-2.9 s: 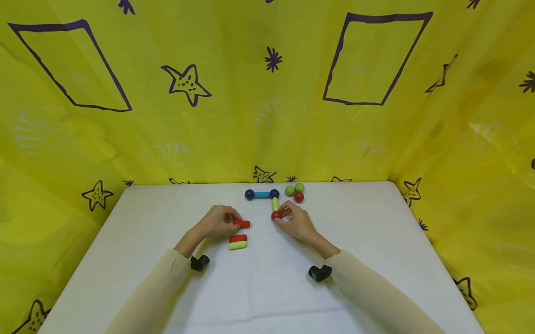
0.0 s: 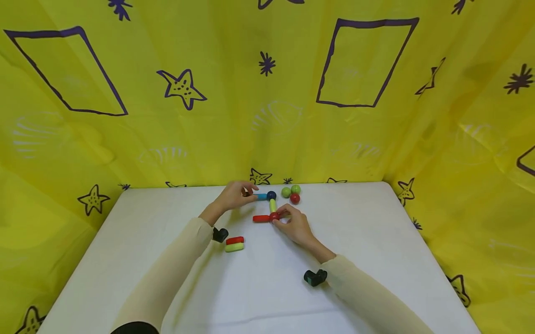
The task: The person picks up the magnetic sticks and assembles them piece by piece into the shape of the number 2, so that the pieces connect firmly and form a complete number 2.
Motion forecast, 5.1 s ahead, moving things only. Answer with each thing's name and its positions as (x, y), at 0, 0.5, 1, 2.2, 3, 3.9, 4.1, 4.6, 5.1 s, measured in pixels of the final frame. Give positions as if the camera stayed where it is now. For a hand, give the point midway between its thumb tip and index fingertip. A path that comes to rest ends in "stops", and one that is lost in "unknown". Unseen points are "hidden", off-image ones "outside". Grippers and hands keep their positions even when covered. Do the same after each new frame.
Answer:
green magnetic ball: (286, 192) (286, 192) (286, 192) (284, 190) (257, 192) (241, 215) (241, 215) (243, 216) (246, 215)
left hand: (261, 196) (275, 189) (287, 190) (291, 191) (263, 193) (246, 216) (247, 217) (249, 217) (253, 217)

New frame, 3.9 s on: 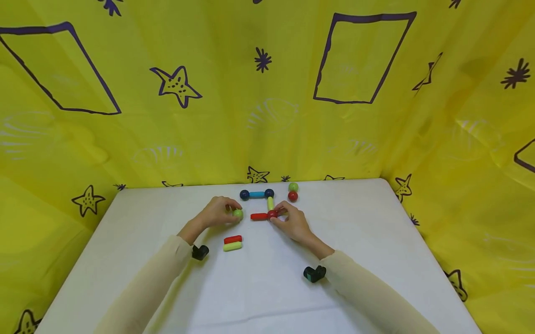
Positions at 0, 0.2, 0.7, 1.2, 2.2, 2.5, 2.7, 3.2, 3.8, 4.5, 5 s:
right hand: (276, 216) (276, 216) (275, 215) (274, 213) (273, 210) (274, 211) (275, 210) (274, 203) (252, 222) (234, 241) (232, 240)

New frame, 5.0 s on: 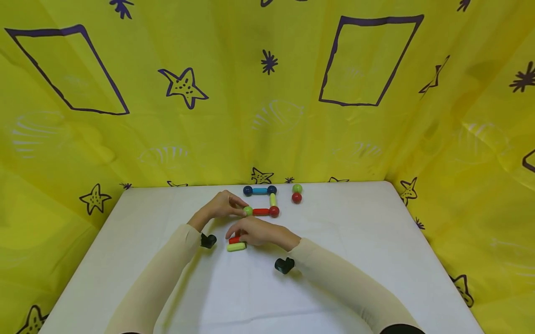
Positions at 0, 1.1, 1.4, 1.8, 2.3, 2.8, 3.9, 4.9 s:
red magnetic stick: (236, 240) (246, 236) (254, 233) (262, 229) (264, 228) (255, 226) (248, 223) (248, 223)
right hand: (236, 240) (247, 239) (255, 235) (263, 228) (265, 228) (257, 223) (251, 221) (251, 222)

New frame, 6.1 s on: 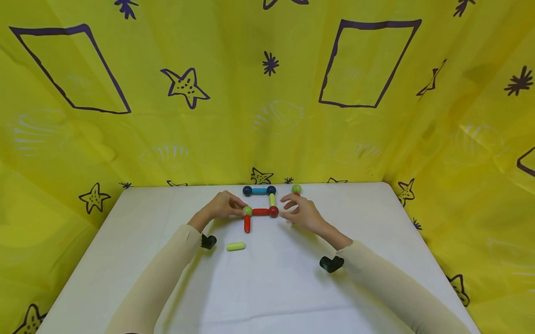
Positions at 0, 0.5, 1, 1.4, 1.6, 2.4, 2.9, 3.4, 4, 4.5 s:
red magnetic ball: (296, 198) (296, 198) (296, 198) (295, 197) (295, 197) (296, 198) (296, 200) (296, 204) (292, 214) (270, 225)
right hand: (285, 209) (297, 202) (300, 197) (299, 198) (298, 198) (299, 198) (299, 199) (299, 206) (295, 215) (273, 227)

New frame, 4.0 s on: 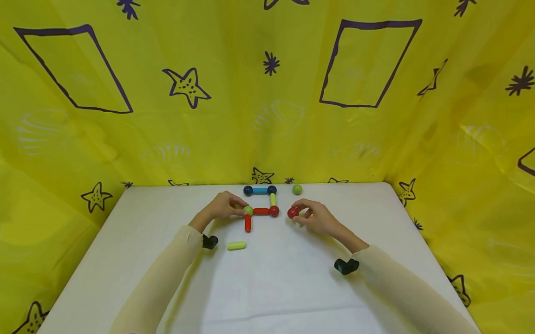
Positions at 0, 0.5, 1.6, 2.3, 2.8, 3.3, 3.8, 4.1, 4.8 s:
red magnetic ball: (293, 213) (270, 225) (246, 235) stops
right hand: (296, 215) (274, 226) (249, 235) (249, 235) (249, 234) (251, 233) (254, 230) (255, 230) (249, 234)

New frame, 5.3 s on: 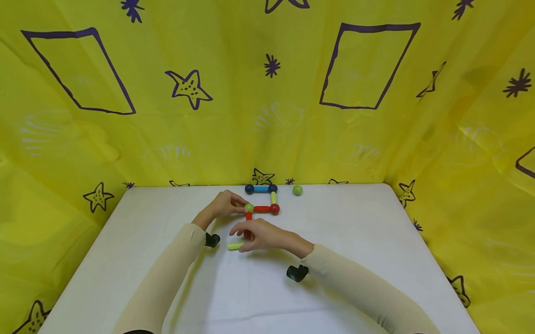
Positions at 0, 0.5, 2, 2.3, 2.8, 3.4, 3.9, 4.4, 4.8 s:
yellow-green magnetic stick: (237, 247) (237, 247) (243, 247) (254, 242) (271, 235) (272, 231) (267, 231) stops
right hand: (239, 245) (237, 250) (244, 248) (255, 242) (273, 236) (273, 232) (267, 233) stops

